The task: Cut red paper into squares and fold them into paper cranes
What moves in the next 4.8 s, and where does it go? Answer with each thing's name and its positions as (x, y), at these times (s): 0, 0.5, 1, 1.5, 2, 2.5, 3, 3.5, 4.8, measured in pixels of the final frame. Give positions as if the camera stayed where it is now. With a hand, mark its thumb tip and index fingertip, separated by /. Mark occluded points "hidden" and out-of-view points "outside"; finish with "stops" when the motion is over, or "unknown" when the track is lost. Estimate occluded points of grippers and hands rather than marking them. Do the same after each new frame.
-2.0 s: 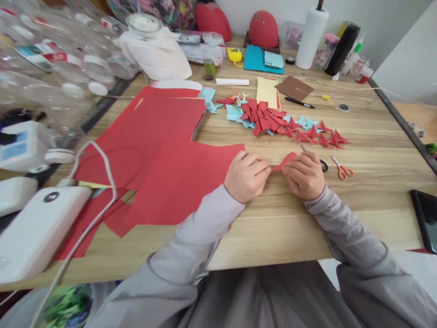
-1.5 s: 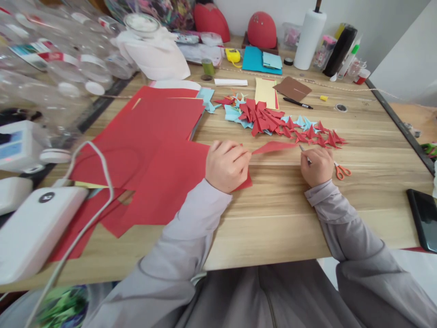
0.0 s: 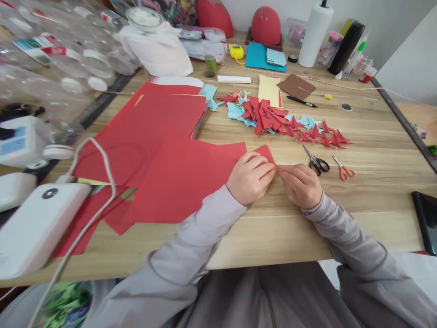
small red paper square: (266, 157) (272, 154) (272, 156) (270, 156) (272, 158) stops
left hand: (272, 174)/(277, 176) (243, 152)/(249, 153) (273, 169)/(278, 169) (273, 171)/(279, 172) (271, 171)/(279, 172) (267, 173)/(269, 176) (268, 166)/(271, 162) (268, 164)/(270, 166) (268, 165)/(265, 161)
right hand: (284, 177)/(274, 178) (298, 169)/(289, 169) (285, 176)/(279, 180) (280, 176)/(280, 177) (285, 178)/(279, 169) (280, 173)/(279, 174) (284, 165)/(283, 171) (282, 162)/(283, 167) (280, 162)/(285, 168)

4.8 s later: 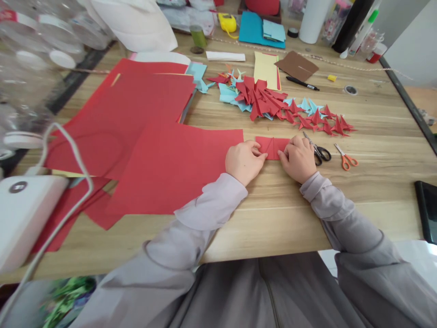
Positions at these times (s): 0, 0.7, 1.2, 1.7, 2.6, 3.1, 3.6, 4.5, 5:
left hand: (265, 154)/(263, 150) (265, 154)/(263, 151) (264, 155)/(263, 152) (267, 157)/(278, 155) (267, 158)/(278, 156) (267, 158)/(278, 155) (266, 157)/(279, 155) (264, 150)/(276, 144) (264, 152)/(276, 145)
right hand: (278, 151)/(284, 158) (278, 152)/(284, 157) (278, 153)/(283, 153) (278, 153)/(284, 151) (272, 171)/(273, 156) (282, 163)/(280, 167) (285, 158)/(280, 158) (262, 171)/(265, 161) (264, 169)/(264, 162)

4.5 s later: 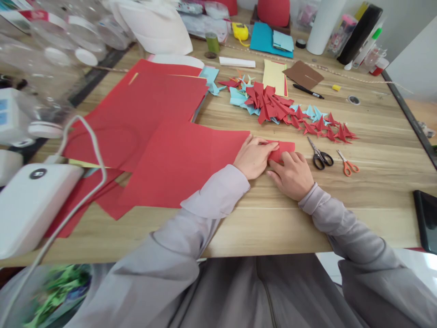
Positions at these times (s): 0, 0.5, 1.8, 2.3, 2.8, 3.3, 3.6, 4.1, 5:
left hand: (269, 152)/(280, 147) (269, 154)/(281, 148) (276, 159)/(278, 148) (274, 162)/(276, 160) (279, 161)/(279, 164) (279, 160)/(282, 163) (272, 156)/(277, 157) (277, 157)/(280, 161) (282, 162)/(283, 168)
right hand: (267, 173)/(270, 163) (268, 170)/(269, 164) (279, 167)/(278, 165) (282, 163)/(279, 160) (284, 160)/(280, 165) (287, 160)/(279, 163) (291, 159)/(284, 162) (286, 160)/(282, 160) (288, 162)/(283, 166)

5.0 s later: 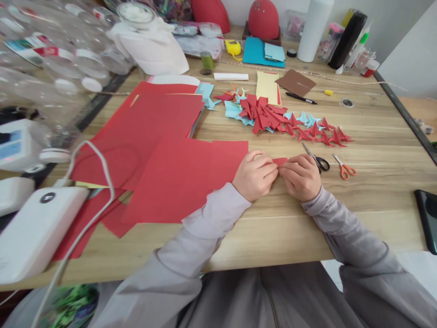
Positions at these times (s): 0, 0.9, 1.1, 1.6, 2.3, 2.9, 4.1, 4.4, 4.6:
right hand: (283, 170)/(279, 174) (285, 170)/(278, 172) (284, 171)/(279, 176) (280, 172)/(279, 174) (284, 172)/(277, 176) (285, 171)/(278, 171) (291, 165)/(285, 161) stops

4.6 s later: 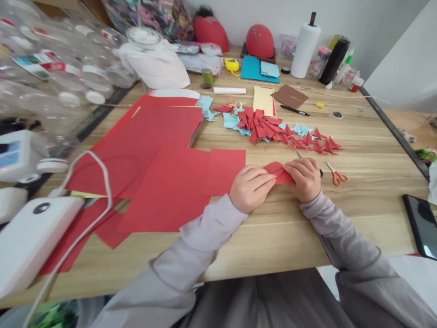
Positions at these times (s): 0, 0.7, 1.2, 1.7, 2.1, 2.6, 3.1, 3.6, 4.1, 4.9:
small red paper square: (279, 173) (273, 168) (282, 175) (277, 176) (281, 172) (279, 173) (279, 169) (278, 170) (277, 176) (278, 185)
left hand: (274, 181)/(280, 185) (272, 182)/(278, 186) (268, 179)/(274, 181) (268, 166)/(264, 169) (273, 171)/(269, 172) (267, 168)/(267, 165) (274, 173)/(266, 169) (271, 169)/(266, 166) (273, 172)/(270, 172) (281, 177)/(275, 180)
right hand: (288, 172)/(281, 168) (279, 177)/(272, 175) (289, 171)/(281, 169) (280, 173)/(281, 174) (284, 169)/(284, 170) (286, 172)/(286, 169) (290, 170)/(283, 173) (280, 172)/(282, 178) (278, 174)/(281, 174) (275, 174)/(276, 175)

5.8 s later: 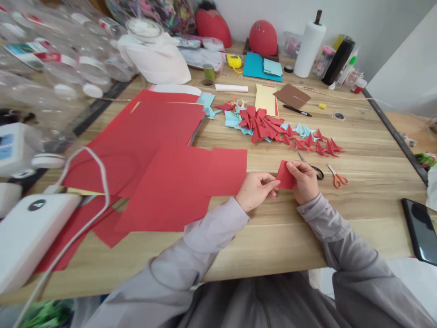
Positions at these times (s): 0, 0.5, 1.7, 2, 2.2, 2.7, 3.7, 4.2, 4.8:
small red paper square: (285, 175) (288, 167) (285, 167) (283, 167) (283, 166) (277, 168) stops
left hand: (287, 181)/(279, 187) (285, 179)/(281, 177) (278, 173)/(278, 175) (275, 172)/(276, 174) (274, 171)/(274, 172) (269, 167)/(271, 165) (272, 170)/(269, 169) (272, 170)/(269, 173) (271, 169)/(266, 174)
right hand: (288, 162)/(290, 167) (295, 155)/(294, 160) (292, 158)/(291, 158) (291, 159)/(291, 157) (289, 162)/(291, 159) (279, 173)/(288, 169) (282, 171)/(288, 170) stops

